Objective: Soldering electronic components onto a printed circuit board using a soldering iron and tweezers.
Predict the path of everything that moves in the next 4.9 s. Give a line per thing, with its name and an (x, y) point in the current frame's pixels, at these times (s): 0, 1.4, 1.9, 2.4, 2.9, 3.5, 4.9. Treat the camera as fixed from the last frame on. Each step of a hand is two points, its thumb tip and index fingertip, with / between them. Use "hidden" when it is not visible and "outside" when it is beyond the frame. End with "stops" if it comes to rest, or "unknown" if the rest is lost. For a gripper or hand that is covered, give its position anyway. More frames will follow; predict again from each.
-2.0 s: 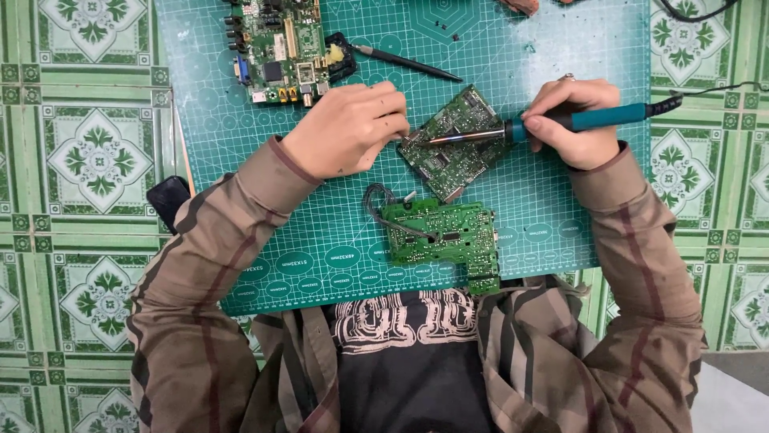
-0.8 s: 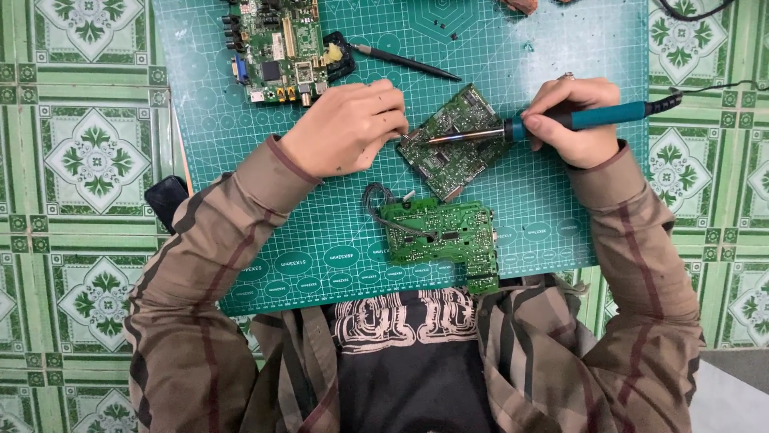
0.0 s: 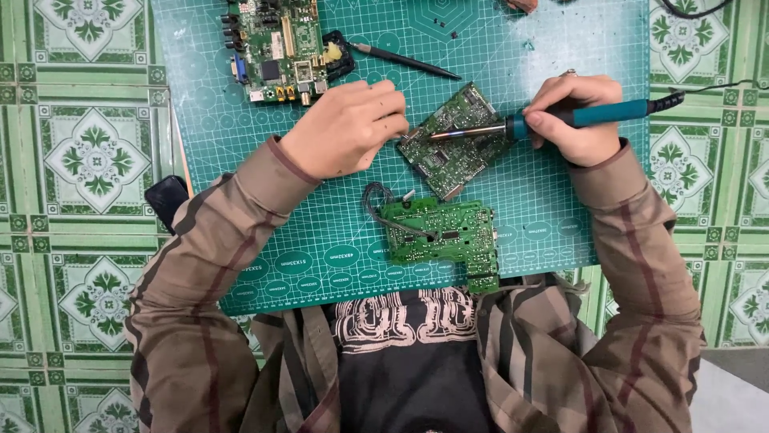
teal soldering iron: (548, 121) (544, 119) (557, 112) (555, 111) (556, 108) (556, 108) (575, 77)
thin solder wire: (408, 135) (401, 98) (402, 114) (404, 113) (401, 110) (400, 109) hidden
left hand: (388, 124)/(396, 126) (389, 97)/(394, 93) (393, 114)/(396, 109) (391, 111)/(395, 106) (391, 109)/(394, 104) (393, 106)/(396, 101) (393, 97)/(399, 91)
right hand: (527, 120)/(535, 115) (526, 116)/(531, 110) (542, 105)/(547, 102) (538, 105)/(543, 101) (538, 103)/(544, 99) (540, 102)/(546, 97) (562, 65)/(558, 69)

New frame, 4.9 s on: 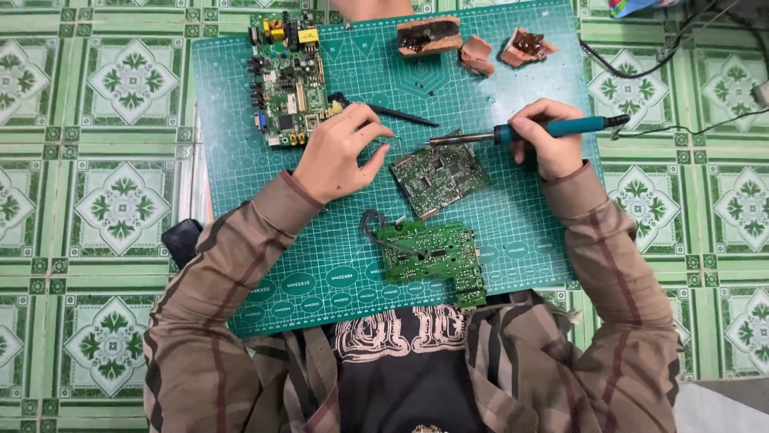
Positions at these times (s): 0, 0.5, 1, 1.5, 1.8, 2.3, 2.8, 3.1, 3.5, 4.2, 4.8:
left hand: (385, 143)/(390, 138) (392, 135)/(394, 133) (383, 122)/(383, 124) (392, 132)/(395, 129) (393, 128)/(395, 131) (386, 122)/(384, 119) stops
right hand: (517, 121)/(515, 125) (515, 114)/(509, 120) (520, 111)/(514, 117) (532, 100)/(519, 110) (527, 103)/(515, 110) (534, 101)/(521, 109) (529, 100)/(519, 109) (527, 100)/(519, 109) (523, 100)/(516, 107) stops

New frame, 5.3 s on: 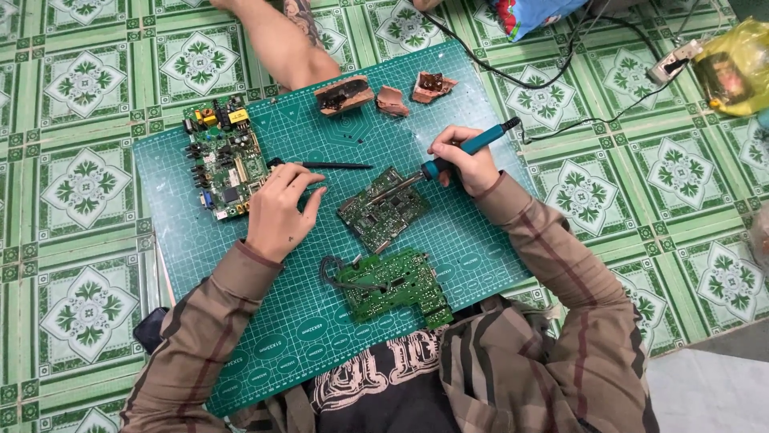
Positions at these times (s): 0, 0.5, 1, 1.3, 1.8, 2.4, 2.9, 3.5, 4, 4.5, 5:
teal soldering iron: (448, 159) (449, 158) (450, 158) (448, 158) (448, 159) (450, 160) (456, 159) (463, 153) stops
left hand: (321, 183)/(321, 181) (321, 185)/(321, 182) (321, 184)/(320, 185) (322, 183)/(318, 183) (321, 183)/(318, 180) (321, 182)/(319, 184) (312, 178)/(313, 177) (324, 199)/(325, 194) (328, 208)/(328, 204) (333, 208)/(334, 202) (333, 206)/(334, 200)
right hand: (437, 144)/(435, 150) (438, 144)/(435, 150) (439, 144)/(435, 150) (438, 145)/(435, 151) (438, 146)/(435, 152) (439, 146)/(436, 152) (448, 142)/(442, 148) (454, 131)/(448, 138) stops

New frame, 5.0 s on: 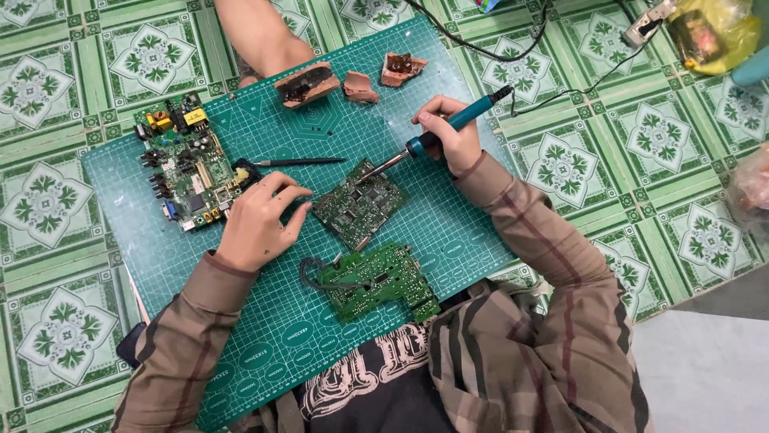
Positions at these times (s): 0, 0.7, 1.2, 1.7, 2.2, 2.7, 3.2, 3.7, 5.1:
teal soldering iron: (434, 135) (449, 129) stops
right hand: (424, 113)/(419, 121) (448, 97)/(441, 116) (451, 97)/(446, 121) (453, 96)/(449, 116) (439, 97)/(437, 123) (439, 98)/(438, 125) (440, 97)/(439, 125) (440, 99)/(438, 127) (446, 93)/(444, 121)

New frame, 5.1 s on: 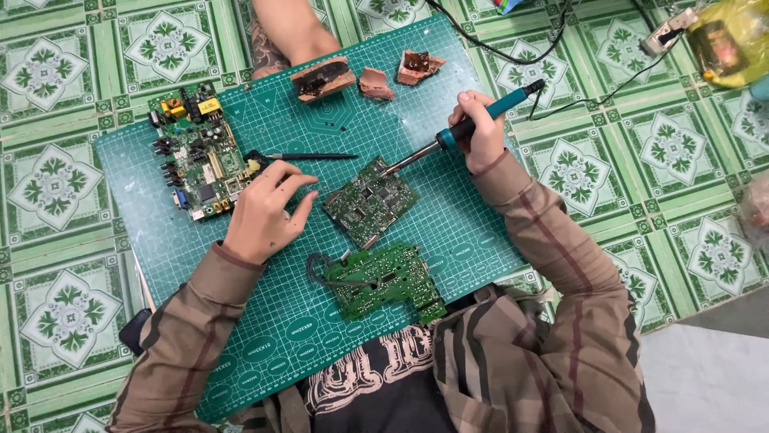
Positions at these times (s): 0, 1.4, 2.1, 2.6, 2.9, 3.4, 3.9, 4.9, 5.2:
black tweezers: (315, 156) (315, 156) (315, 156) (315, 156) (315, 156) (315, 156) (315, 156) (311, 180) (312, 181)
black tray with yellow sponge: (256, 165) (256, 165) (256, 165) (256, 165) (256, 165) (256, 165) (256, 165) (244, 159) (247, 148)
left hand: (312, 190)/(315, 181) (312, 192)/(314, 185) (296, 177)/(298, 181) (251, 171)/(257, 161) (228, 168)/(230, 162) (228, 175)/(233, 163) (246, 199)/(218, 184) (228, 189)/(219, 180) (234, 173)/(221, 161)
right hand: (466, 90)/(462, 119) (465, 93)/(464, 119) (476, 94)/(472, 113) (476, 99)/(470, 103) (476, 101)/(471, 108) stops

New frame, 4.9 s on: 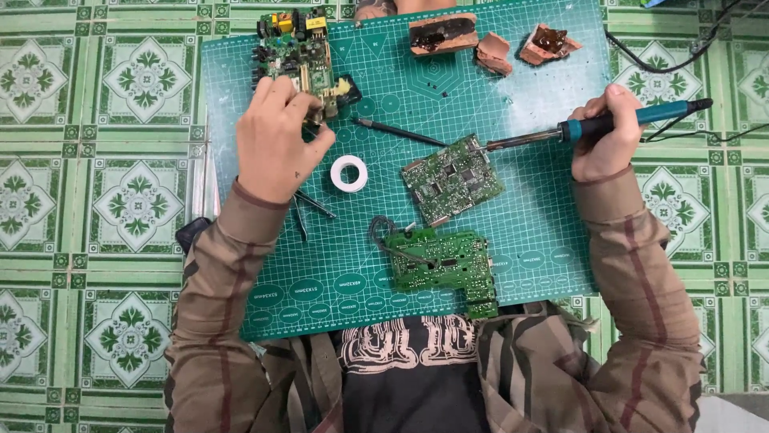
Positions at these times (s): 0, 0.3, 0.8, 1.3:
left hand: (321, 119)/(315, 107) (330, 103)/(321, 87) (324, 127)/(323, 102) (325, 119)/(325, 100)

